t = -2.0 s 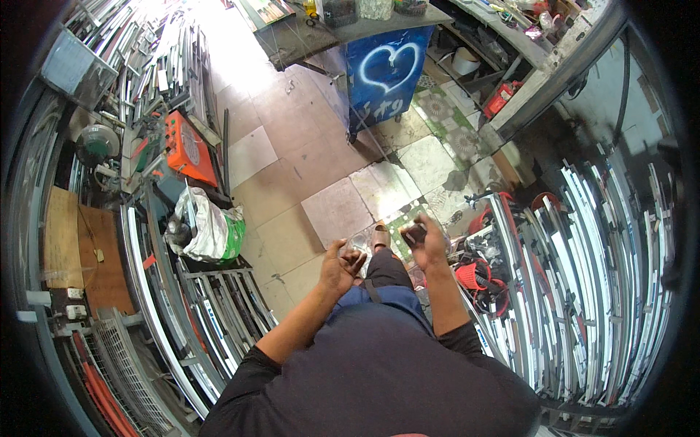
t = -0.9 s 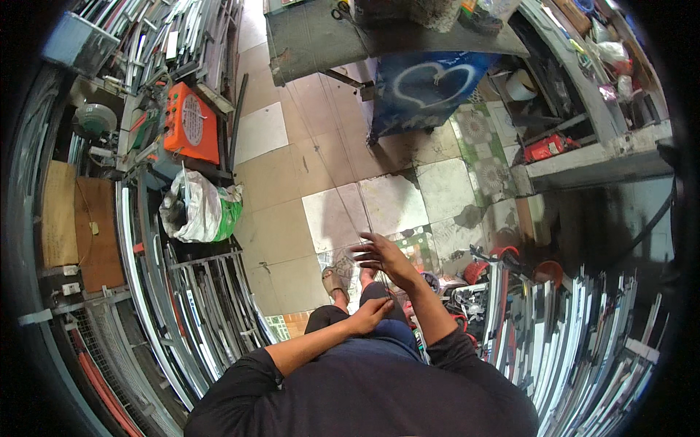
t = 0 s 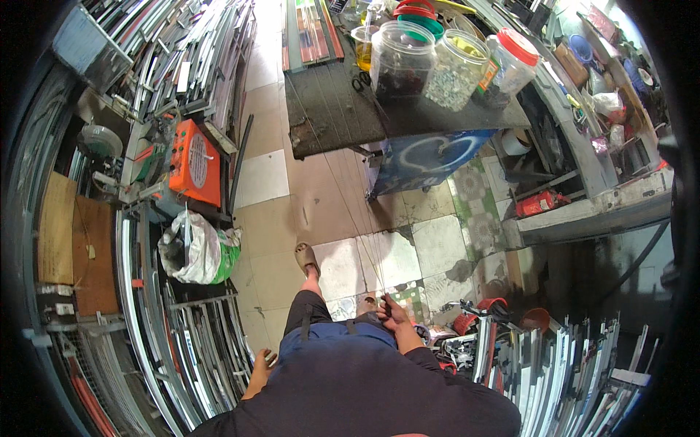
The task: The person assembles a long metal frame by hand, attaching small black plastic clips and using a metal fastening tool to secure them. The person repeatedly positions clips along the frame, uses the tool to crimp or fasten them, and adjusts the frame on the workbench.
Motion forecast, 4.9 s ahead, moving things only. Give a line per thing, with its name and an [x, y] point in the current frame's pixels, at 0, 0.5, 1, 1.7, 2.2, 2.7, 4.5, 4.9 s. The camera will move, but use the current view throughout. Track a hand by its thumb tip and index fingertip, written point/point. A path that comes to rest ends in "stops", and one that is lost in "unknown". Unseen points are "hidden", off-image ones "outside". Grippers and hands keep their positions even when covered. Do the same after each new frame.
handful of small black plastic clips: hidden hidden hidden [268, 43] [269, 23] hidden [291, 11] [289, 11]
left hand: [264, 344]/[267, 345] [232, 216]/[234, 219] [244, 150]/[245, 154] [273, 41]/[275, 43] [284, 16]/[276, 20] [287, 1]/[280, 4] [299, 7]/[294, 8] [297, 7]/[293, 8]
right hand: [387, 292]/[378, 295] [409, 223]/[414, 227] [328, 63]/[332, 61] [330, 32]/[334, 31] [297, 12]/[302, 13] outside [479, 163]/[479, 169] [477, 148]/[480, 155]

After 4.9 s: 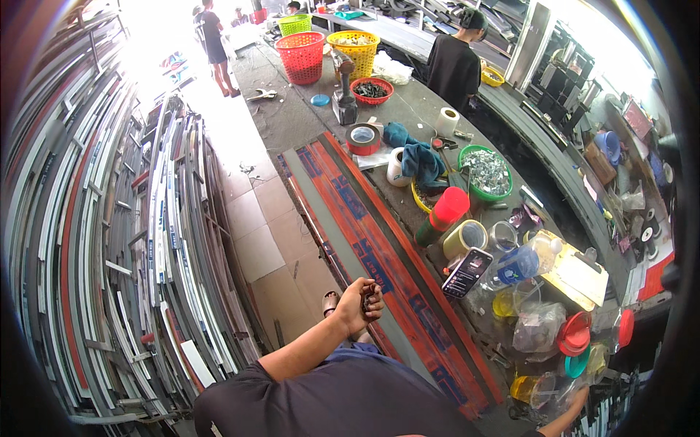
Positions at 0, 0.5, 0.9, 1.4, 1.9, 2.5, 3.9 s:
handful of small black plastic clips: [367, 298] [382, 301] [369, 277] hidden hidden hidden hidden
long orange-red rail with mesh screen edge: [405, 243] [405, 243] [405, 243] [405, 243] [405, 243] [405, 243] [417, 282]
left hand: [373, 280]/[373, 292] [386, 280]/[392, 293] [376, 259]/[385, 271] [313, 124]/[308, 128] [307, 114]/[304, 107] [369, 222]/[359, 196] [375, 215]/[352, 193]
right hand: [574, 395]/[574, 395] [598, 375]/[599, 377] [363, 278]/[371, 264] [366, 247]/[374, 241] [401, 304]/[409, 303] [468, 354]/[477, 357] [476, 359]/[481, 362]

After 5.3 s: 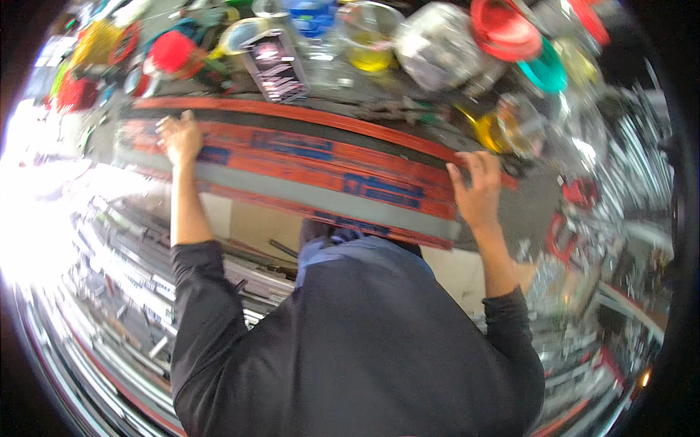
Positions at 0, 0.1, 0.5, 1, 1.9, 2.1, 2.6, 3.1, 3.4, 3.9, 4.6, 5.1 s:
black-handled scissors: [523, 167] [523, 167] [523, 167] [523, 167] [523, 167] [523, 167] [523, 167] [523, 167] [523, 167] hidden hidden [112, 140]
narrow red metal rail with blue label: [279, 204] [279, 204] [303, 214] [298, 211] [309, 217] [314, 215] [336, 218] [344, 223] [349, 219] [264, 161] stops
left hand: [189, 117]/[172, 116] [184, 121]/[176, 114] [172, 120]/[153, 129] [172, 118]/[152, 128] [171, 119]/[151, 128] [171, 118]/[150, 127] [171, 118]/[151, 126] [173, 123]/[155, 129] [177, 120]/[155, 128] [183, 162]/[165, 158] [211, 229]/[219, 236] [163, 193]/[167, 192]
right hand: [451, 169]/[461, 159] [460, 194]/[467, 196] [434, 252]/[420, 256] [429, 239]/[420, 244] [451, 246]/[437, 250] [460, 247]/[446, 250] [478, 250]/[464, 253] [483, 251]/[470, 255] [487, 250]/[470, 257] [520, 152]/[540, 158] [365, 66]/[380, 50] [117, 148]/[118, 137]

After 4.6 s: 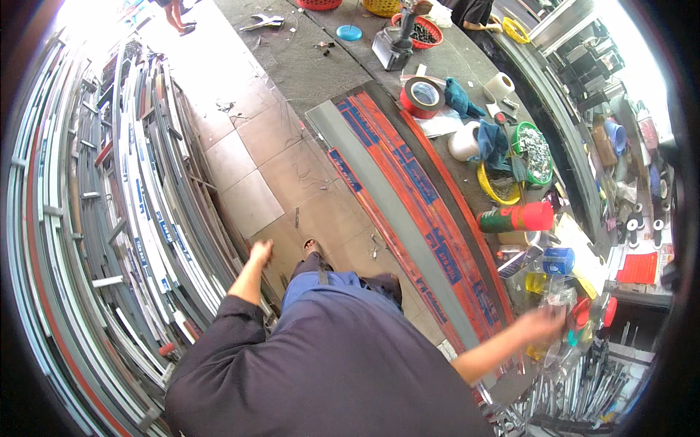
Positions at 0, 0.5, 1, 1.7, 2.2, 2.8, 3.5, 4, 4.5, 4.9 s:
black-handled scissors: hidden [341, 95] [312, 36] [326, 25] stops
narrow red metal rail with blue label: [399, 251] [399, 251] [399, 251] [415, 299] [408, 293] [407, 281] [421, 273] stops
long orange-red rail with mesh screen edge: [459, 202] [459, 202] [459, 202] [459, 202] [459, 202] [459, 202] [466, 207] [469, 216] [473, 199] [473, 199]
left hand: [273, 239]/[271, 249] [278, 172]/[280, 174] [284, 104]/[283, 112] [304, 86]/[319, 71] [358, 161]/[389, 139] [358, 158]/[387, 139] [383, 139]/[396, 109] [386, 142]/[399, 111] [380, 127]/[395, 101] [284, 48]/[286, 27]
right hand: [550, 309]/[558, 309] [339, 108]/[347, 99] [307, 41]/[316, 39] [357, 172]/[347, 178] [376, 217]/[365, 215] [381, 222]/[366, 220] [430, 158]/[436, 163] [442, 170]/[445, 175] [417, 138]/[419, 140] [325, 71]/[327, 72]

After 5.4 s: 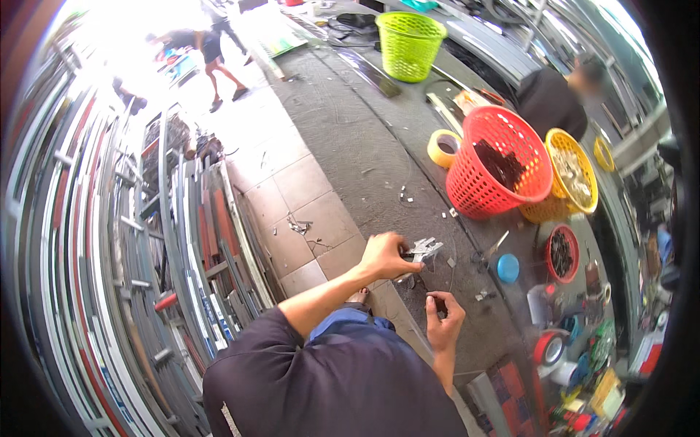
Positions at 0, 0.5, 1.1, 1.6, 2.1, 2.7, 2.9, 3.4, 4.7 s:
silver metal fastening pliers: [418, 251] [474, 363] [489, 410] [491, 404] [510, 397] [517, 386] [518, 389] [520, 391] [506, 384]
long orange-red rail with mesh screen edge: [551, 422] [551, 422] [551, 422] [553, 418] [554, 416] [557, 416] [556, 415] [552, 412] [545, 407]
left hand: [417, 271]/[405, 250] [452, 375]/[468, 365] [522, 341]/[524, 336] [518, 343]/[519, 340] [516, 345]/[517, 343] [513, 360]/[527, 360] [517, 363]/[531, 363] [517, 374]/[532, 372] [515, 372]/[525, 369]
right hand: [428, 299]/[430, 295] [462, 390]/[448, 349] [469, 414]/[464, 406] [474, 410]/[468, 398] [497, 407]/[486, 397] [507, 392]/[492, 392] [510, 393]/[491, 398] [510, 396]/[498, 403] [495, 392]/[498, 388]

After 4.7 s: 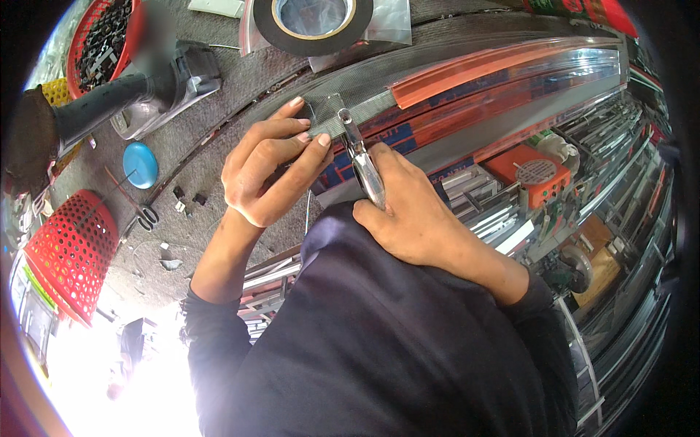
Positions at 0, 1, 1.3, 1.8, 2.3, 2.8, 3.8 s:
silver metal fastening pliers: [360, 160] [362, 159] [362, 159] [359, 156] [359, 154] [359, 148] [653, 264]
long orange-red rail with mesh screen edge: [509, 58] [505, 57] [504, 55] [503, 56] [502, 53] [500, 49] [518, 21]
left hand: [332, 148]/[326, 135] [330, 151]/[325, 134] [330, 150]/[326, 134] [327, 148]/[328, 134] [331, 149]/[324, 128] [325, 141]/[321, 122] [288, 103]/[295, 86]
right hand: [361, 199]/[373, 154] [366, 197]/[375, 159] [368, 197]/[374, 161] [366, 196]/[376, 161] [365, 191]/[374, 160] [338, 176]/[366, 160] [643, 275]/[662, 227]

